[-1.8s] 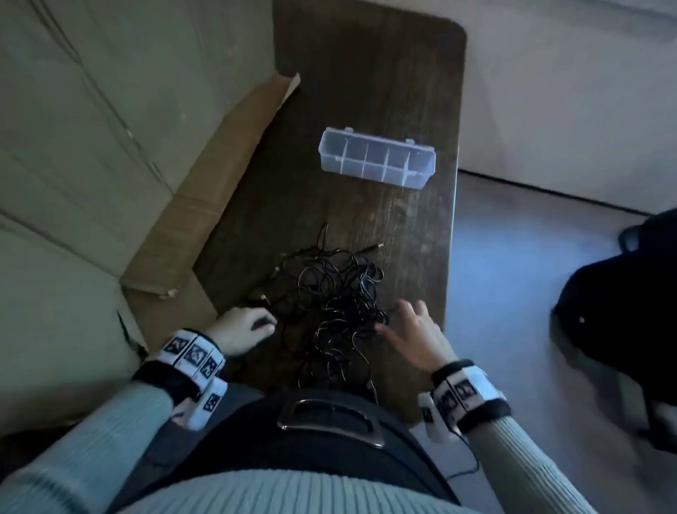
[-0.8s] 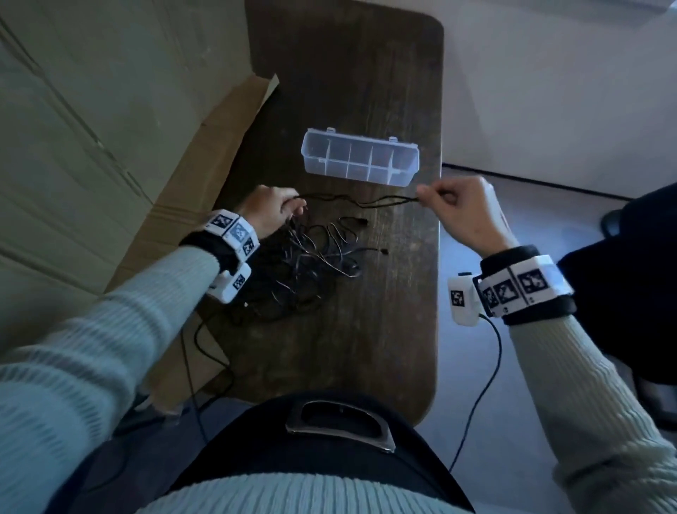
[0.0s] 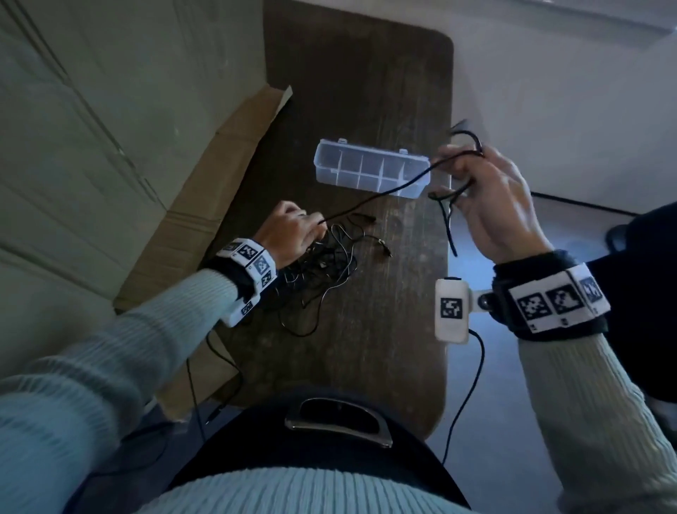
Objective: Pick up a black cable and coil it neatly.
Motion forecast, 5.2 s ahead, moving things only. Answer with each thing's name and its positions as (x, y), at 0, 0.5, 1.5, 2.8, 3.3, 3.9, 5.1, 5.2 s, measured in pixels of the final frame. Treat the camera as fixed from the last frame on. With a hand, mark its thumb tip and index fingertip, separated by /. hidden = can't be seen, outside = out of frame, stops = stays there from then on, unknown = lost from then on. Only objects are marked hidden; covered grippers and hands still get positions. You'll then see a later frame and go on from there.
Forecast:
black USB cable: (407, 184) (421, 247) (426, 174) (345, 216) (363, 206) (358, 190) (324, 195) (314, 201)
left hand: (324, 222)/(317, 232) (293, 210)/(291, 214) (289, 198)/(291, 218) (295, 129)/(304, 151) (355, 188)/(366, 216) (315, 165)/(328, 188) (300, 154)/(322, 177) (300, 156)/(316, 176)
right hand: (455, 162)/(445, 162) (511, 200)/(515, 204) (516, 173)/(497, 202) (356, 236)/(353, 250) (373, 198)/(366, 223) (388, 243)/(374, 248) (366, 256)/(357, 257) (353, 265)/(345, 275)

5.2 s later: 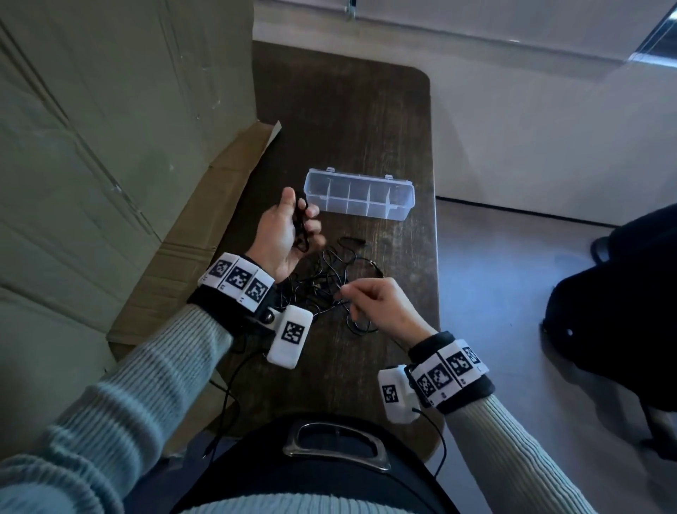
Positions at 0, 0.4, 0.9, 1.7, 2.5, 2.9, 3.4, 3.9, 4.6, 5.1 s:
black USB cable: (304, 228) (339, 259) (314, 232) (330, 250) (324, 262) (344, 272) (300, 233) (330, 266) (313, 237) (326, 240)
left hand: (288, 187)/(305, 205) (341, 222)/(350, 273) (305, 196)/(321, 216) (335, 243)/(333, 268) (323, 232)/(317, 227) (355, 283)/(334, 300) (288, 193)/(311, 210) (327, 227)/(318, 275) (315, 203)/(334, 222) (319, 209)/(329, 236)
right hand: (344, 287)/(336, 298) (359, 249)/(349, 253) (363, 269)/(351, 271) (368, 256)/(366, 274) (372, 284)/(360, 298) (402, 254)/(388, 263) (376, 295)/(371, 307) (367, 278)/(362, 294) (376, 270)/(360, 271) (341, 306)/(337, 318)

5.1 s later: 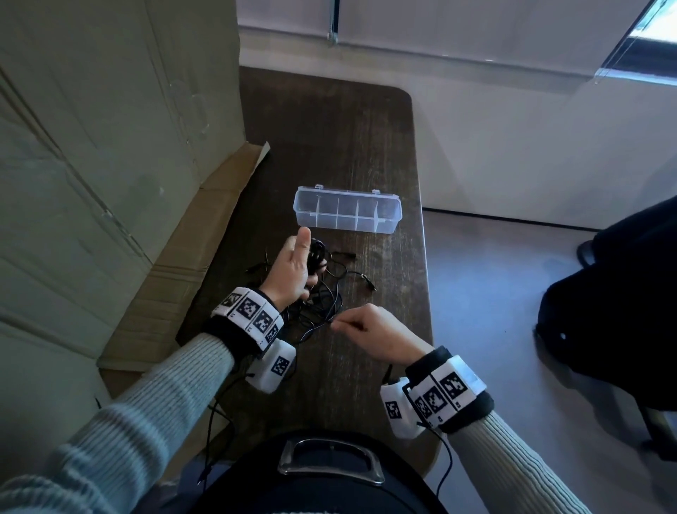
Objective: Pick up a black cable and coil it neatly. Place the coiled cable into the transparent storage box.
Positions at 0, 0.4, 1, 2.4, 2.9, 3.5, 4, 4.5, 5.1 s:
black USB cable: (315, 256) (341, 302) (339, 255) (368, 251) (354, 249) (354, 248) (368, 263) (373, 239) (396, 210)
left hand: (307, 227)/(318, 252) (346, 261)/(341, 305) (336, 250)/(330, 261) (356, 249)/(369, 250) (343, 242)/(352, 251) (339, 243)/(351, 235) (354, 262)/(363, 249) (321, 289)/(332, 279) (279, 304)/(286, 292)
right hand: (332, 321)/(329, 333) (347, 278)/(345, 280) (356, 290)/(345, 295) (382, 258)/(378, 247) (357, 271)/(348, 258) (352, 253)/(354, 240) (356, 271)/(364, 251) (376, 240)/(379, 229) (399, 206)/(403, 203)

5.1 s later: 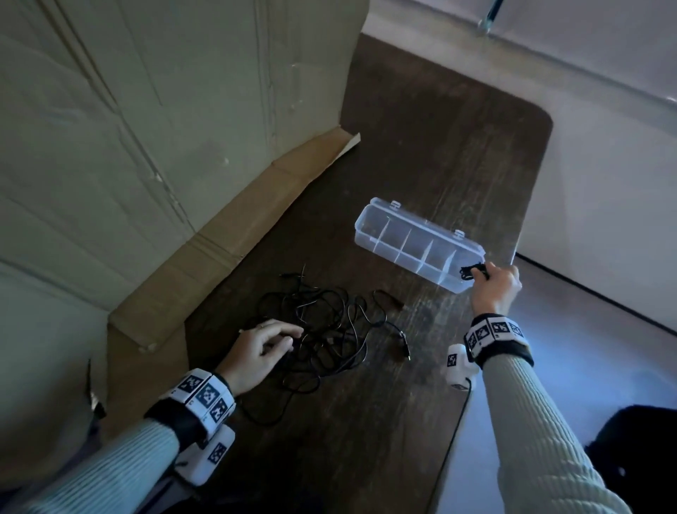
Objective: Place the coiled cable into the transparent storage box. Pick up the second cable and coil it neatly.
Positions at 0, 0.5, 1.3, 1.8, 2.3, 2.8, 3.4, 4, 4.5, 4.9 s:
black USB cable: (474, 272) (462, 293) (455, 297) (453, 293) (451, 290) (457, 307) stops
black USB cable: (349, 323) (349, 323) (349, 323) (349, 323) (349, 323) (338, 349) (423, 355) (391, 447) (358, 440) (347, 454)
transparent compartment storage box: (419, 245) (421, 259) (420, 264) stops
left hand: (289, 340)/(302, 331) (295, 328)/(309, 320) (279, 326)/(292, 316) (283, 323)/(296, 312) (267, 326)/(280, 315) (276, 345)/(290, 337) (375, 369)/(378, 370) (389, 306)/(416, 289) (389, 320)/(407, 269) (370, 290)/(387, 266)
right hand: (480, 270)/(486, 267) (464, 290)/(463, 292) (468, 284)/(469, 285) (464, 289)/(462, 290) (454, 291)/(466, 282) (354, 360)/(353, 341) (455, 348)/(452, 322) (430, 369)/(442, 339) (412, 391)/(347, 430) (416, 420)/(402, 460)

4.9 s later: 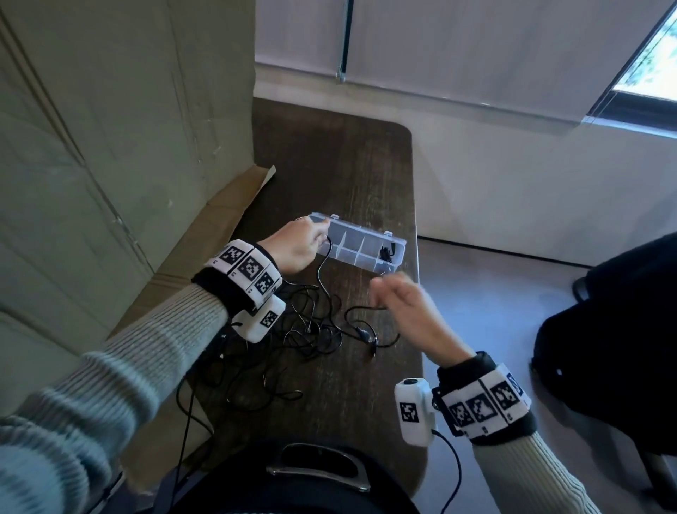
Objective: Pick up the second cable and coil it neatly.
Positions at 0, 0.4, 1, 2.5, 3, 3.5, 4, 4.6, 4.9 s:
black USB cable: (338, 302) (435, 262) (361, 271) (374, 263) (433, 257) (474, 260) (412, 259) (287, 240) (334, 237)
left hand: (321, 233)/(327, 220) (312, 273)/(322, 281) (376, 231)/(378, 230) (357, 253)/(358, 253) (311, 256)/(311, 272) (284, 231)/(286, 256) (268, 196)/(278, 215) (257, 167)/(273, 183) (304, 190)/(318, 205)
right hand: (373, 281)/(374, 309) (560, 217)/(541, 219) (356, 264)/(360, 286) (376, 260)/(368, 254) (456, 219)/(443, 233) (539, 239)/(524, 243) (469, 273)/(457, 278) (354, 318)/(387, 341) (323, 265)/(327, 247)

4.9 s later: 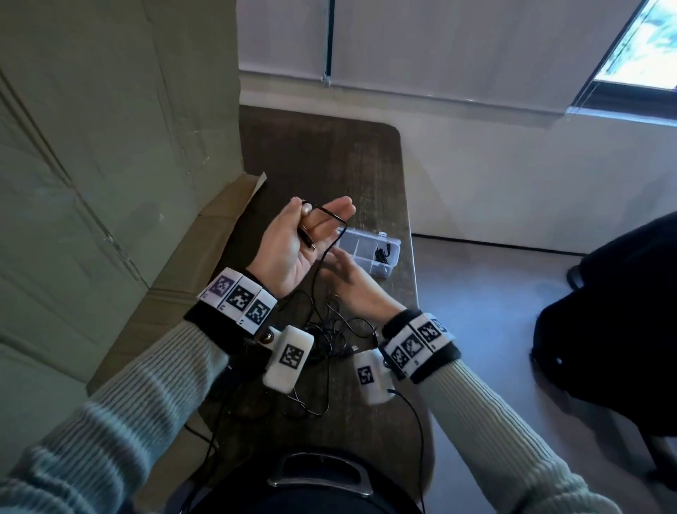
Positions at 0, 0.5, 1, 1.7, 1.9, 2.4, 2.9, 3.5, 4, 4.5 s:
black USB cable: (328, 244) (317, 277) (335, 225) (331, 268) (332, 260) (301, 248) (322, 272) (305, 252) (308, 278) (315, 273)
left hand: (296, 198)/(311, 213) (298, 211)/(310, 218) (290, 203)/(299, 228) (330, 245)/(332, 285) (349, 258)/(332, 289) (285, 204)/(304, 233) (325, 233)/(324, 290) (302, 223)/(321, 241) (312, 239)/(312, 273) (318, 241)/(327, 279)
right hand: (319, 272)/(322, 253) (339, 278)/(336, 295) (368, 254)/(358, 258) (341, 257)/(337, 271) (354, 244)/(351, 252) (321, 310)/(310, 312) (327, 263)/(328, 275) (349, 264)/(338, 272) (315, 287)/(312, 303) (340, 264)/(338, 268)

